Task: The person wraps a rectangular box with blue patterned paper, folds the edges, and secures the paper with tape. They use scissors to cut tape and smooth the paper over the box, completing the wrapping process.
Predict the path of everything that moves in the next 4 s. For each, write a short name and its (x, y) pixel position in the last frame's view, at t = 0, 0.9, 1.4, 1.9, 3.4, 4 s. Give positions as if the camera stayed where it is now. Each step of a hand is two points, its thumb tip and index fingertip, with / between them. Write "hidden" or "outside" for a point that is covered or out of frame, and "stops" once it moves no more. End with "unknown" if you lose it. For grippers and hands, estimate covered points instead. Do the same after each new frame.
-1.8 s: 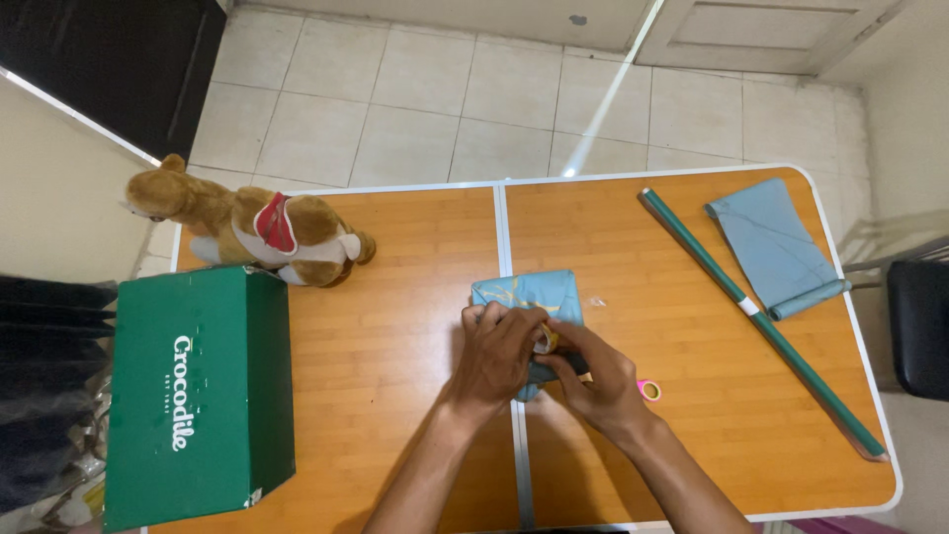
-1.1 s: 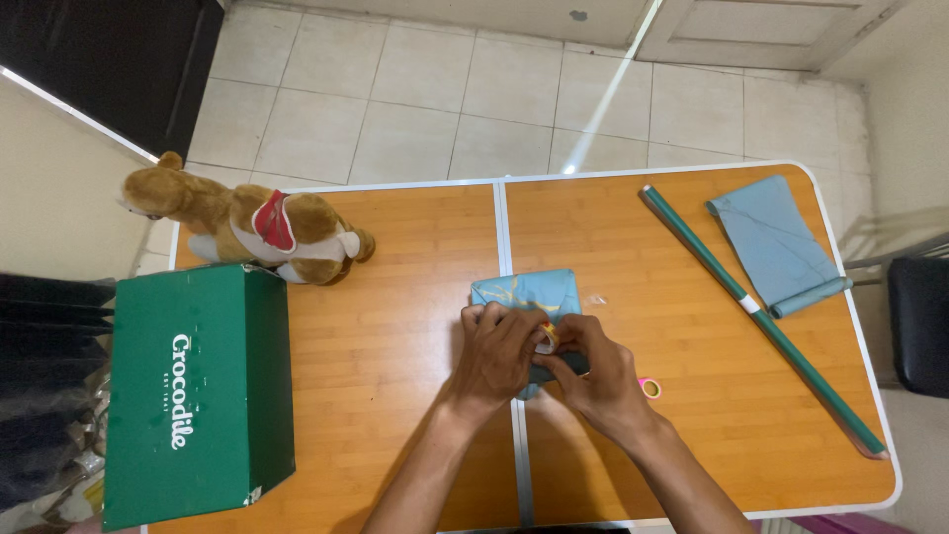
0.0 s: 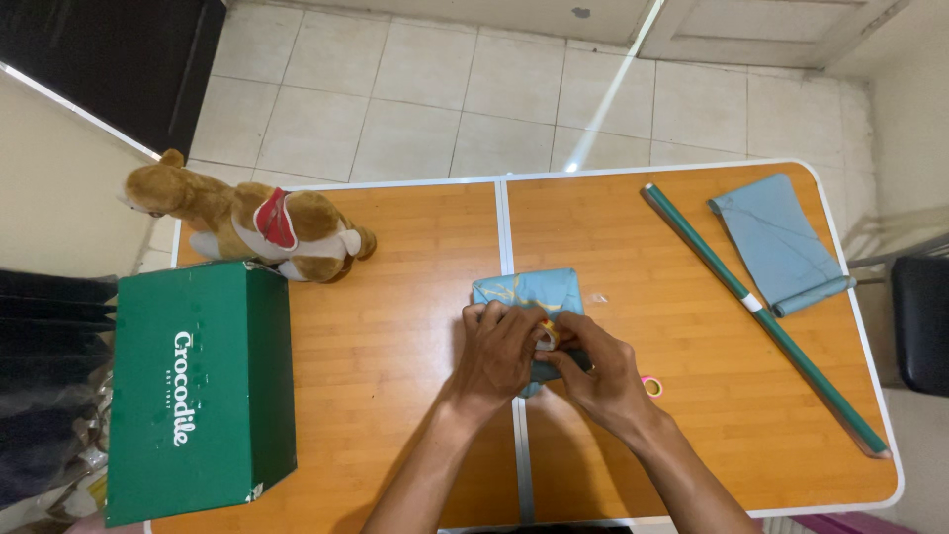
right hand: (547, 353)/(552, 322) (547, 353)/(564, 320) (546, 354)/(559, 331) (542, 364)/(559, 322) (568, 329)/(567, 317) (561, 336)/(555, 317)

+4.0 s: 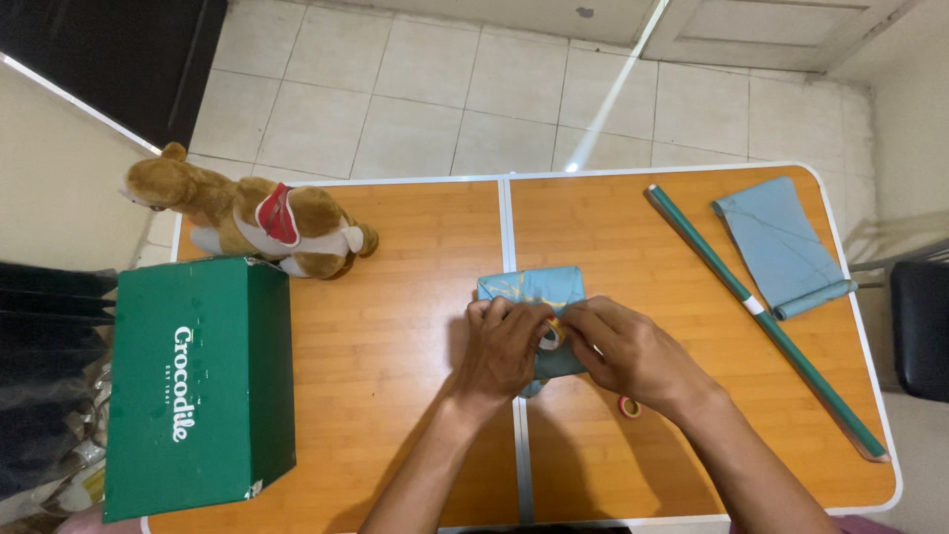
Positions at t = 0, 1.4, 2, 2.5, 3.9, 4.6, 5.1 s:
box wrapped in blue patterned paper: (531, 313) (532, 314) (534, 312) (536, 319) (533, 322) (536, 333) (533, 339)
small roll of clear tape: (550, 334) (550, 334) (551, 332) (584, 374) (558, 371) (552, 386) (552, 402)
left hand: (544, 325)/(552, 315) (544, 325)/(554, 313) (546, 321)/(552, 308) (537, 333)/(552, 301) (547, 387)/(547, 337) (537, 404)/(540, 356) (578, 455)/(539, 357)
right hand: (568, 334)/(563, 315) (567, 336)/(560, 314) (575, 332)/(570, 325) (592, 346)/(590, 340) (582, 379)/(576, 368) (581, 401)/(571, 393) (571, 409)/(564, 400)

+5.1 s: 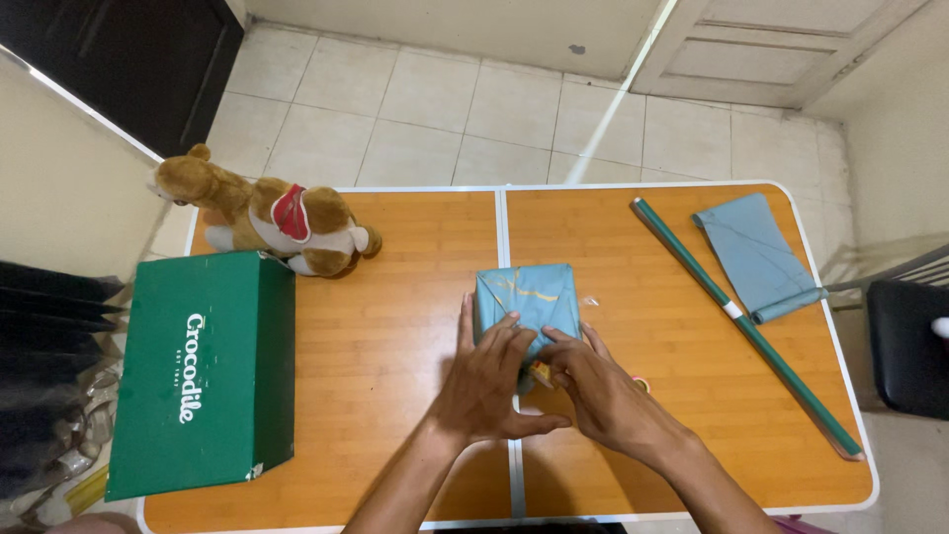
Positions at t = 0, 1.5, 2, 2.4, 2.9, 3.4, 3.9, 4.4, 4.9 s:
box wrapped in blue patterned paper: (526, 316) (529, 312) (528, 309) (529, 312) (533, 304) stops
small roll of clear tape: (543, 374) (542, 378) (555, 368) (564, 366) (568, 376) (573, 392) (574, 407) (588, 422) (590, 435)
left hand: (567, 421)/(532, 332) (546, 393)/(535, 359) (563, 399)/(548, 336) (573, 397)/(542, 323) (576, 394)/(536, 288) (593, 422)/(564, 356) (587, 422)/(568, 382) (605, 432)/(590, 399) (603, 446)/(594, 415)
right hand: (560, 380)/(554, 371) (552, 375)/(550, 362) (577, 356)/(566, 352) (578, 348)/(572, 343) (585, 361)/(586, 357) (583, 380)/(589, 372) (585, 394)/(603, 372) (605, 392)/(611, 358) (624, 385)/(617, 378)

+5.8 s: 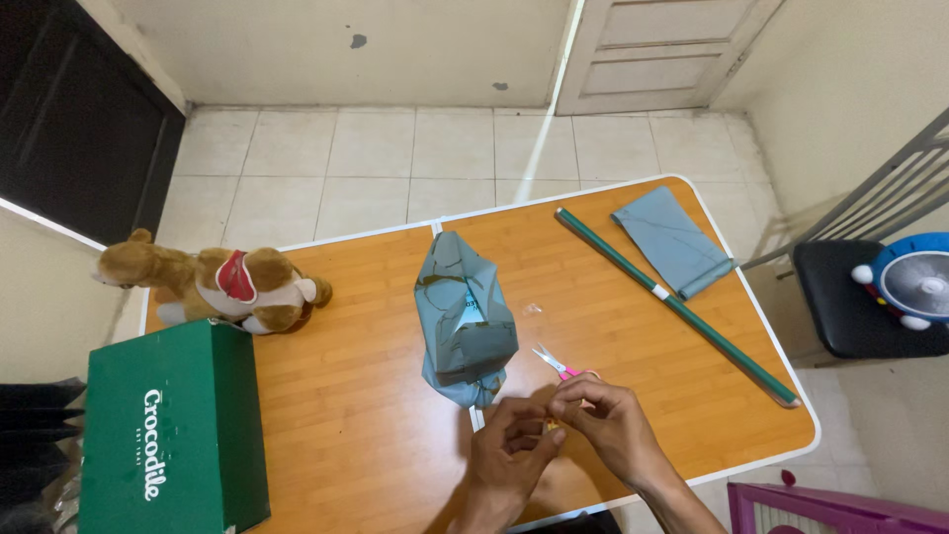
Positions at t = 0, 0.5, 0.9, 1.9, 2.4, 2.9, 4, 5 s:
small roll of clear tape: (549, 427) (551, 431) (548, 439) (534, 449) (531, 449) (530, 459) (526, 465) (523, 472)
pink-handled scissors: (566, 372) (566, 372) (566, 375) (610, 444) (608, 443) (592, 449) (590, 450) (550, 416)
left hand: (561, 438)/(546, 414) (567, 441)/(561, 409) (568, 450)/(555, 411) (550, 457)/(535, 413) (547, 462)/(532, 417) (548, 467)/(533, 418) (545, 473)/(525, 417) (550, 484)/(488, 390)
right hand: (557, 407)/(553, 408) (567, 393)/(560, 396) (573, 397)/(582, 386) (645, 475)/(602, 446) (641, 469)/(603, 447) (624, 465)/(588, 451) (625, 462)/(586, 448) (554, 384)/(537, 399)

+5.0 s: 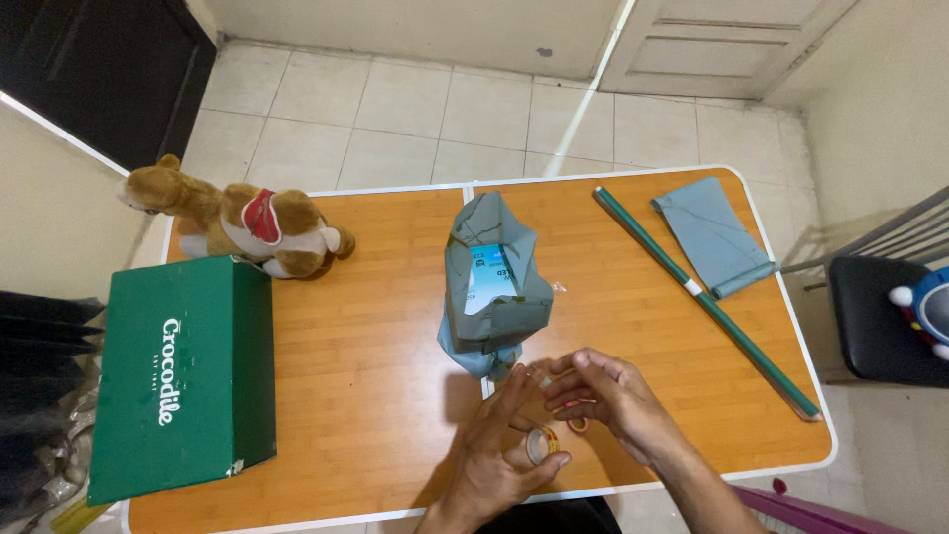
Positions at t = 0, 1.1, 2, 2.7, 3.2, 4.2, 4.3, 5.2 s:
small roll of clear tape: (541, 444) hidden hidden hidden hidden hidden hidden (417, 378)
left hand: (566, 459)/(514, 360) (430, 401)/(427, 385) (488, 341)/(452, 287) (504, 340)/(486, 294) (497, 295)/(489, 293) (493, 279)/(454, 221) (492, 275)/(466, 222) (485, 250)/(491, 243)
right hand: (578, 362)/(556, 376) (609, 291)/(619, 256) (532, 323)/(561, 235) (535, 317)/(568, 235) (506, 299)/(565, 237) (509, 281)/(573, 221) (505, 280)/(572, 218) (494, 276)/(574, 210)

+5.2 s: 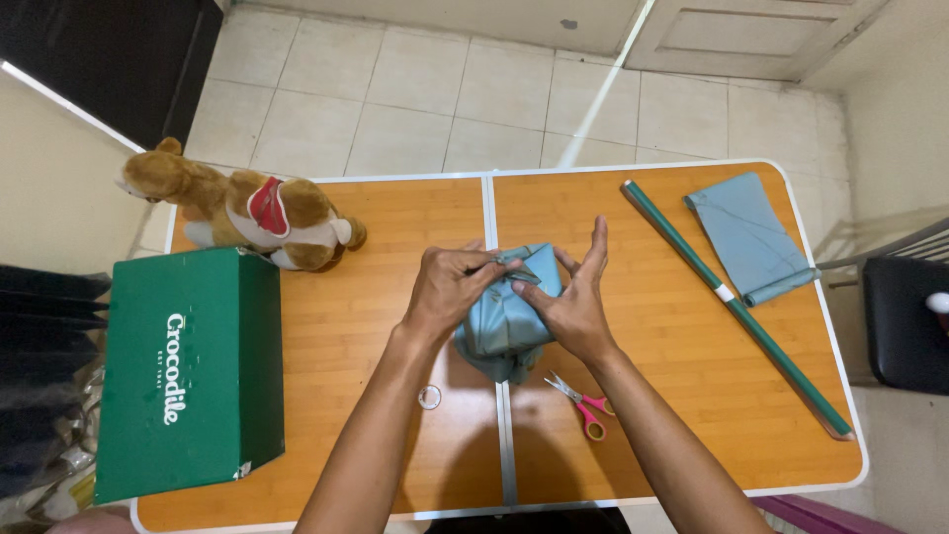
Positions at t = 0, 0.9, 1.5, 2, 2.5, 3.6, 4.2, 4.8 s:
box wrapped in blue patterned paper: (510, 307) (511, 302) (511, 301) (507, 303) (507, 309) (504, 315) (511, 327) (507, 331)
left hand: (508, 262)/(514, 253) (510, 253)/(508, 246) (514, 236)/(514, 223) (504, 228)/(484, 241) (493, 255)/(480, 233) (498, 288)/(491, 263) (479, 299)/(506, 273) (505, 377)/(504, 297)
right hand: (515, 286)/(605, 217) (520, 293)/(615, 225) (533, 289)/(612, 237) (523, 297)/(602, 240) (519, 302)/(594, 247) (523, 294)/(607, 246) (520, 295)/(585, 210) (539, 291)/(589, 222)

